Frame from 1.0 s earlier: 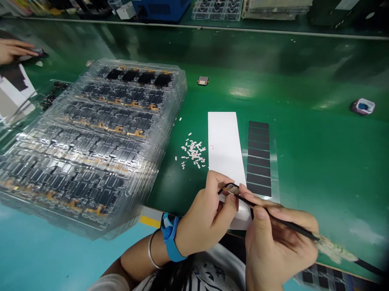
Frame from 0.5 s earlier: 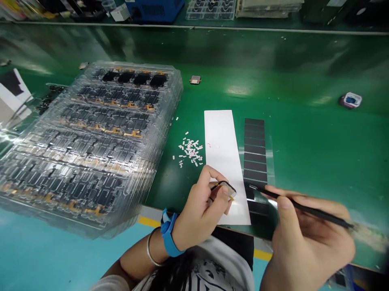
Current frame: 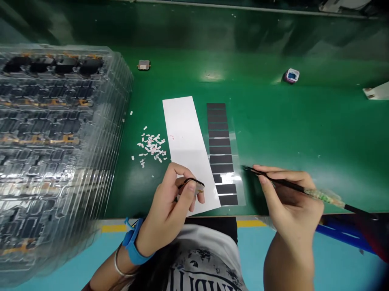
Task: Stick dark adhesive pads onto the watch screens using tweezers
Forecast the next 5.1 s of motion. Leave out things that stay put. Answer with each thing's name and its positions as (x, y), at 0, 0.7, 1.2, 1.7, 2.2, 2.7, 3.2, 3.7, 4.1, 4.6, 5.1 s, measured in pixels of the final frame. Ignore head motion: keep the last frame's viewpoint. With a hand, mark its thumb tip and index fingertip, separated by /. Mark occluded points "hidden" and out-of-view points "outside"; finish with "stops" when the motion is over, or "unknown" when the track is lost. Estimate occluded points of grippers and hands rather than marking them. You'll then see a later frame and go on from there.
black tweezers with taped handle: (301, 189) (303, 178) (313, 187) (315, 190) (316, 191) (315, 190) (315, 188) (314, 187) (317, 191) (280, 189) (281, 187)
small black watch screen: (192, 185) (194, 188) (196, 189) (197, 188) (197, 188) (197, 188) (197, 188) (196, 189) (197, 188) (200, 188) (200, 189)
left hand: (192, 180)/(192, 185) (196, 185)/(197, 188) (199, 184)/(198, 189) (199, 184)/(199, 189) (199, 184)/(199, 189) (199, 185)/(199, 189) (199, 186)/(199, 189) (199, 186)/(199, 190) (199, 185)/(199, 189) (204, 187)/(210, 184) (207, 190)/(210, 187)
right hand: (261, 178)/(264, 184) (266, 168)/(272, 171) (276, 176)/(279, 174) (274, 179)/(285, 183) (275, 179)/(288, 184) (274, 179)/(287, 184) (276, 178)/(280, 179) (274, 177)/(279, 177) (282, 184)/(302, 186) (238, 182)/(242, 180) (239, 180)/(239, 180)

